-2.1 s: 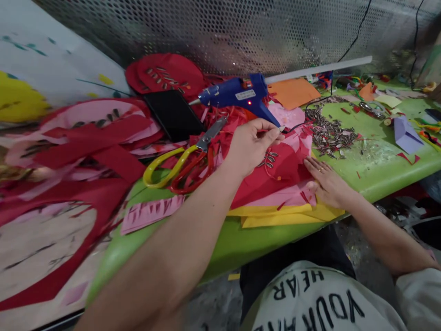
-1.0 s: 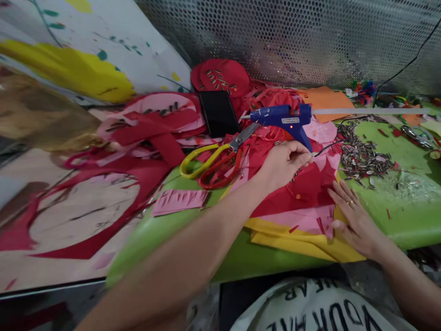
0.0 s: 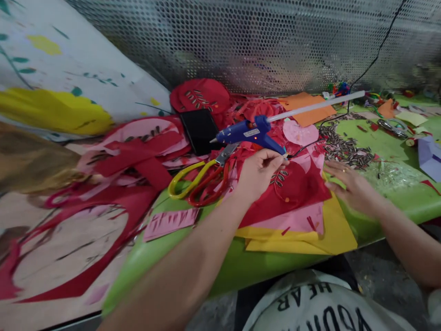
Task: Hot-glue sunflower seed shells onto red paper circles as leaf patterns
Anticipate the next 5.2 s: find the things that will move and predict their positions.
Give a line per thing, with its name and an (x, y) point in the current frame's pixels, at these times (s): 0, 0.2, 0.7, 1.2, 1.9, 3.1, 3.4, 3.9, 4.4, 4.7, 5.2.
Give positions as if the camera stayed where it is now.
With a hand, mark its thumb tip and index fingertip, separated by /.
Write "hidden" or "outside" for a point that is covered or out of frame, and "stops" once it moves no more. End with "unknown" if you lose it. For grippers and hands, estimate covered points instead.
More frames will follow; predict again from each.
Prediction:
blue hot glue gun: (247, 132) (233, 128) (207, 125) (209, 126) (218, 126) (225, 128) (225, 128) (226, 130) (227, 131) (227, 130) (234, 131)
orange paper: (307, 109) (307, 109) (307, 109) (307, 109) (344, 150) (355, 182) (352, 185) (353, 188) (363, 182) (364, 188) (363, 190)
left hand: (286, 158)/(282, 161) (278, 150)/(274, 154) (259, 138)/(257, 142) (259, 139)/(258, 143) (263, 142)/(261, 145) (270, 146)/(268, 148) (269, 145)/(267, 149) (268, 147)/(268, 150) (268, 148)/(268, 150) (269, 147)/(269, 150) (278, 151)/(276, 155)
right hand: (325, 185)/(319, 171) (319, 161)/(315, 153) (309, 133)/(303, 130) (307, 128)/(305, 127) (374, 187)/(364, 177) (339, 181)/(337, 179) (338, 154)/(332, 152) (322, 146)/(318, 142) (324, 184)/(319, 164) (328, 186)/(324, 167) (298, 144)/(290, 141)

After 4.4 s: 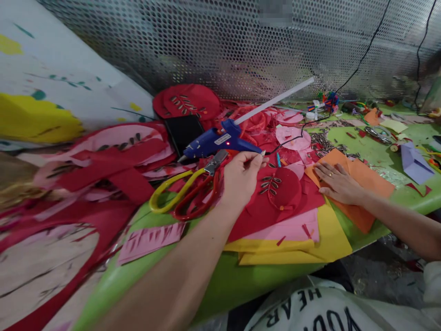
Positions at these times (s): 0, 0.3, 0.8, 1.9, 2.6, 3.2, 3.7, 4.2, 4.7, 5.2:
blue hot glue gun: (218, 139) (219, 138) (227, 139) (257, 152) (243, 146) (248, 148) (269, 152) (300, 131) (307, 160) (304, 167)
sunflower seed shell: hidden hidden hidden hidden hidden hidden hidden (286, 175) (261, 191) (266, 211)
left hand: (262, 155)/(261, 157) (263, 155)/(262, 157) (273, 158)/(270, 162) (286, 177)/(286, 183) (282, 166)/(278, 171) (284, 170)/(279, 175) (290, 182)/(291, 184) (281, 177)/(282, 182) (254, 193)/(255, 198) (260, 230)/(259, 242)
right hand: (318, 189)/(312, 169) (322, 191)/(317, 172) (292, 151)/(284, 148) (293, 176)/(278, 157) (299, 144)/(294, 142) (288, 153)/(284, 152) (281, 170)/(274, 166) (294, 144)/(290, 146) (307, 171)/(308, 173) (304, 178)/(305, 182)

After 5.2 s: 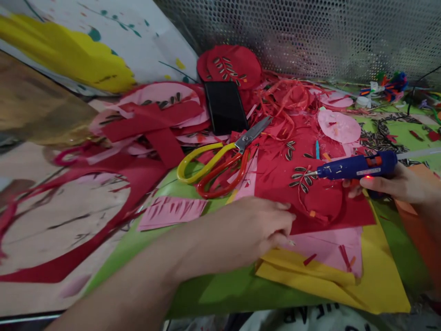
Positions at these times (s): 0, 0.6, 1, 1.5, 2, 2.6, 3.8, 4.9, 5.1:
blue hot glue gun: (360, 167) (349, 168) (350, 163) (358, 170) (344, 183) (340, 184) stops
sunflower seed shell: (297, 210) (303, 253) (311, 249) hidden hidden hidden hidden hidden hidden
left hand: (288, 236)/(285, 250) (300, 247)/(296, 256) (305, 244)/(305, 243) (300, 239)/(301, 242) (295, 242)/(298, 248) (295, 242)/(299, 247) (295, 243)/(301, 243) (296, 242)/(302, 244) (297, 241)/(305, 241)
right hand: (359, 183)/(353, 187) (351, 182)/(339, 183) (349, 177)/(339, 179) (355, 186)/(361, 192) (344, 201)/(332, 195) (339, 202)/(326, 193) (339, 203)/(329, 189) (342, 206)/(332, 188) (338, 202)/(327, 189)

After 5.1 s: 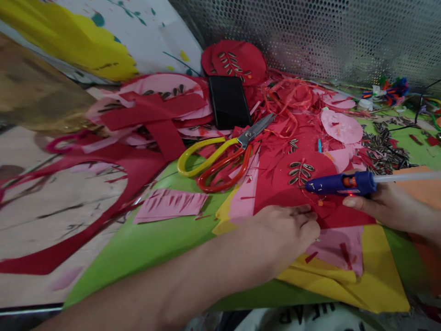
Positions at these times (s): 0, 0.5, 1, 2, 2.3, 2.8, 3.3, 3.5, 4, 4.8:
blue hot glue gun: (343, 185) (344, 183) (342, 186) (356, 168) (356, 168) (356, 170) (357, 171) (356, 172) (357, 173) (355, 183)
left hand: (297, 239)/(305, 240) (296, 238)/(303, 241) (296, 237)/(301, 245) (281, 196)/(282, 204) (282, 199)/(281, 208) (290, 205)/(289, 205) (288, 209)/(290, 205) (287, 208)/(290, 205) (280, 206)/(285, 207) (285, 210)/(291, 216)
right hand: (341, 201)/(329, 188) (341, 201)/(329, 186) (339, 205)/(325, 192) (356, 180)/(350, 193) (355, 180)/(348, 192) (356, 182)/(351, 193) (356, 184)/(354, 193) (355, 186)/(350, 191) (354, 188)/(346, 191) (351, 200)/(336, 193)

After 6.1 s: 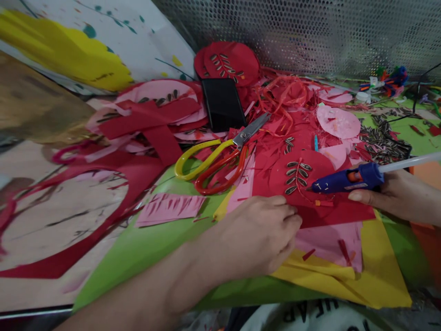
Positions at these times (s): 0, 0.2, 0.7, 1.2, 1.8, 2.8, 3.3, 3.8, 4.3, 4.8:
blue hot glue gun: (350, 179) (346, 180) (353, 181) (348, 182) (345, 182) (348, 181) (366, 162) (362, 162) stops
left hand: (296, 233)/(297, 231) (296, 232)/(296, 231) (296, 233)/(295, 232) (297, 233)/(295, 232) (297, 233)/(295, 232) (296, 232)/(296, 231) (292, 224)/(296, 228) (273, 156)/(280, 156) (286, 142)/(288, 143) (284, 143)/(288, 142)
right hand: (346, 196)/(331, 184) (340, 197)/(333, 189) (348, 198)/(340, 192) (345, 195)/(343, 192) (343, 197)/(339, 193) (343, 195)/(333, 188) (374, 169)/(369, 179) (370, 167)/(354, 168) (372, 164)/(362, 171) (369, 166)/(356, 172)

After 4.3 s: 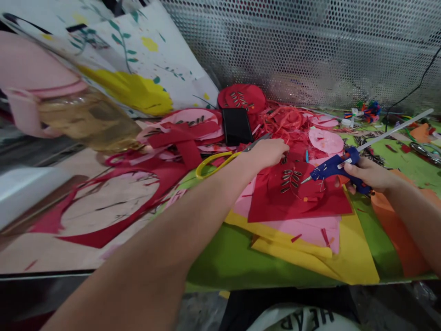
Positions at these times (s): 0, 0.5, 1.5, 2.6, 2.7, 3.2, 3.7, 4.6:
sunflower seed shell: hidden hidden (282, 153) (295, 189) stops
left hand: (283, 156)/(284, 157) (281, 157)/(285, 156) (276, 153)/(282, 154) (294, 184)/(294, 188) (295, 186)/(295, 190) (284, 183)/(294, 185) (280, 189)/(294, 192) (281, 192)/(294, 191)

